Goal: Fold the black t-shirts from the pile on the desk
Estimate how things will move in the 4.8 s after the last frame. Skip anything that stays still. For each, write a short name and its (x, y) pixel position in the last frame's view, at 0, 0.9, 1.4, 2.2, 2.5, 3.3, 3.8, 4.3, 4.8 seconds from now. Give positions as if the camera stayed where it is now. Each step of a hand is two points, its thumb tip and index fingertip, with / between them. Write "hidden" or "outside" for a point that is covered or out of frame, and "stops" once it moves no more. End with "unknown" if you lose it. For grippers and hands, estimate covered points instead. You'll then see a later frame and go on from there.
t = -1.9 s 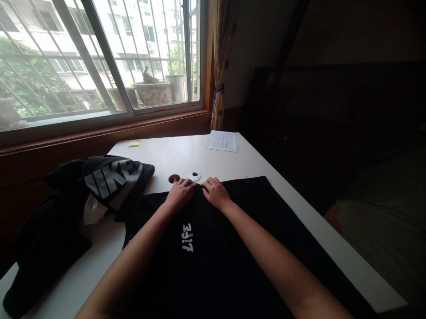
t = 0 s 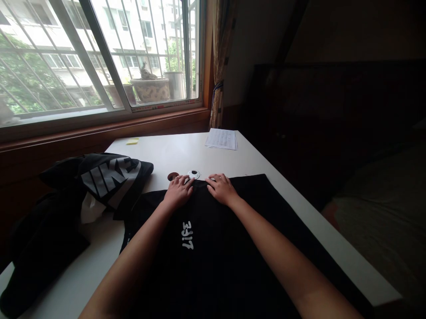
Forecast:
left hand: (192, 188)/(194, 178) (196, 189)/(201, 181) (196, 191)/(200, 183) (201, 191)/(203, 181) (202, 190)/(203, 180) (202, 186)/(199, 175) (205, 193)/(204, 182) (205, 191)/(203, 178) (175, 207)/(176, 191)
right hand: (208, 187)/(205, 180) (214, 189)/(207, 184) (216, 194)/(206, 188) (216, 193)/(206, 189) (213, 193)/(207, 184) (216, 191)/(212, 180) (217, 191)/(212, 180) (252, 185)/(251, 176) (296, 205)/(292, 194)

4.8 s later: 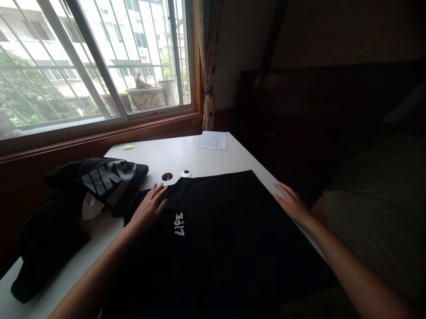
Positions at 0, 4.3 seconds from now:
black t-shirt with white and yellow graffiti print: (208, 236) (202, 211)
right hand: (276, 195)/(274, 186) (251, 172)/(254, 167)

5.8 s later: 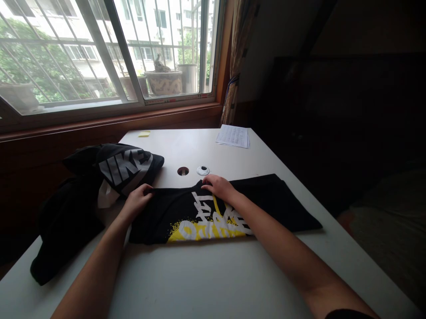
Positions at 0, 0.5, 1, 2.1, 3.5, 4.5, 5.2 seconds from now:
black t-shirt with white and yellow graffiti print: (218, 213) (218, 214) (218, 237) (218, 235) (217, 237) stops
left hand: (155, 193)/(154, 191) (151, 200)/(150, 195) (150, 218)/(152, 208) (166, 210)/(164, 212) (179, 218)/(182, 218) (176, 226)/(180, 225) (176, 223)/(178, 222)
right hand: (203, 186)/(204, 184) (222, 185)/(229, 187) (230, 203)/(233, 200) (262, 187)/(264, 187) (202, 203)/(205, 204) (211, 219)/(210, 220) (201, 212)/(206, 209)

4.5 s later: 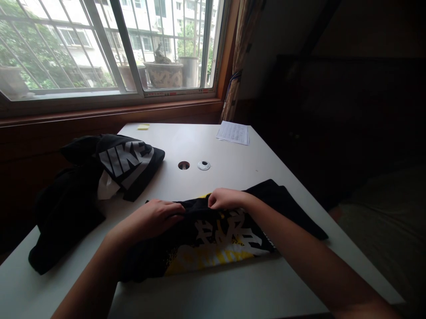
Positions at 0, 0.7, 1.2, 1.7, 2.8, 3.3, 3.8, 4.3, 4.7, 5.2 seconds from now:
black t-shirt with white and yellow graffiti print: (218, 232) (218, 231) (218, 227) (218, 221) (221, 218) stops
left hand: (180, 218)/(183, 216) (179, 214)/(181, 214) (176, 200)/(173, 200) (171, 197)/(169, 198) (192, 200)/(194, 189) (204, 209)/(205, 191) (219, 210)/(221, 193) (204, 192)/(203, 180) (166, 190)/(166, 182) (155, 205)/(155, 198)
right hand: (213, 211)/(211, 212) (203, 205)/(207, 202) (219, 206)/(223, 202) (227, 188)/(229, 188) (278, 182)/(279, 181) (280, 178)/(277, 172) (250, 184)/(246, 176) (265, 193)/(266, 181) (285, 197)/(284, 186) (291, 190)/(290, 181)

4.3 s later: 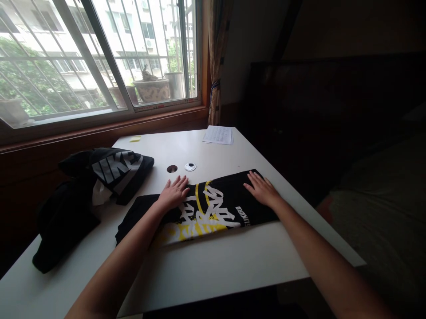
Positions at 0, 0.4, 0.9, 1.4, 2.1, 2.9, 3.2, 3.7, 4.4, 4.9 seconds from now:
black t-shirt with white and yellow graffiti print: (206, 209) (206, 209) (206, 209) (208, 211) (205, 212) (203, 212) (202, 213) (203, 214) (203, 217) (204, 220)
left hand: (188, 189)/(189, 179) (154, 191)/(155, 185) (144, 204)/(145, 199) (151, 201)/(147, 200) (145, 198)/(142, 196) (149, 225)/(155, 220) (161, 269)/(178, 254) (173, 224)/(177, 214) (177, 227)/(185, 227) (169, 227)/(175, 218)
right hand: (245, 184)/(247, 174) (263, 186)/(263, 177) (268, 180)/(266, 172) (191, 186)/(190, 180) (193, 193)/(194, 189) (194, 189)/(194, 187) (195, 190)/(198, 193) (194, 191)/(198, 192) (191, 195)/(193, 199) (207, 218)/(212, 215)

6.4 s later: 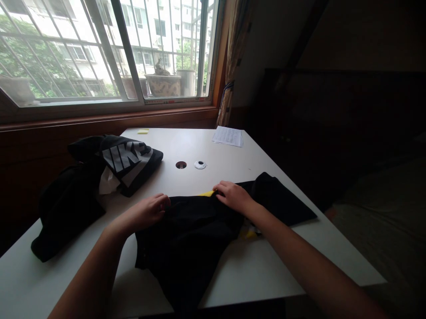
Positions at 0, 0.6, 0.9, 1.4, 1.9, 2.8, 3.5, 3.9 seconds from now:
left hand: (165, 212)/(169, 210) (162, 200)/(162, 201) (160, 198)/(162, 197) (159, 192)/(162, 190) (170, 214)/(186, 211) (179, 221)/(185, 223) (180, 219)/(184, 217) (173, 215)/(181, 211)
right hand: (217, 195)/(213, 192) (215, 189)/(210, 193) (217, 192)/(208, 193) (212, 201)/(205, 194) (212, 203)/(205, 194) (200, 235)/(197, 227) (210, 217)/(205, 213) (230, 231)/(226, 222)

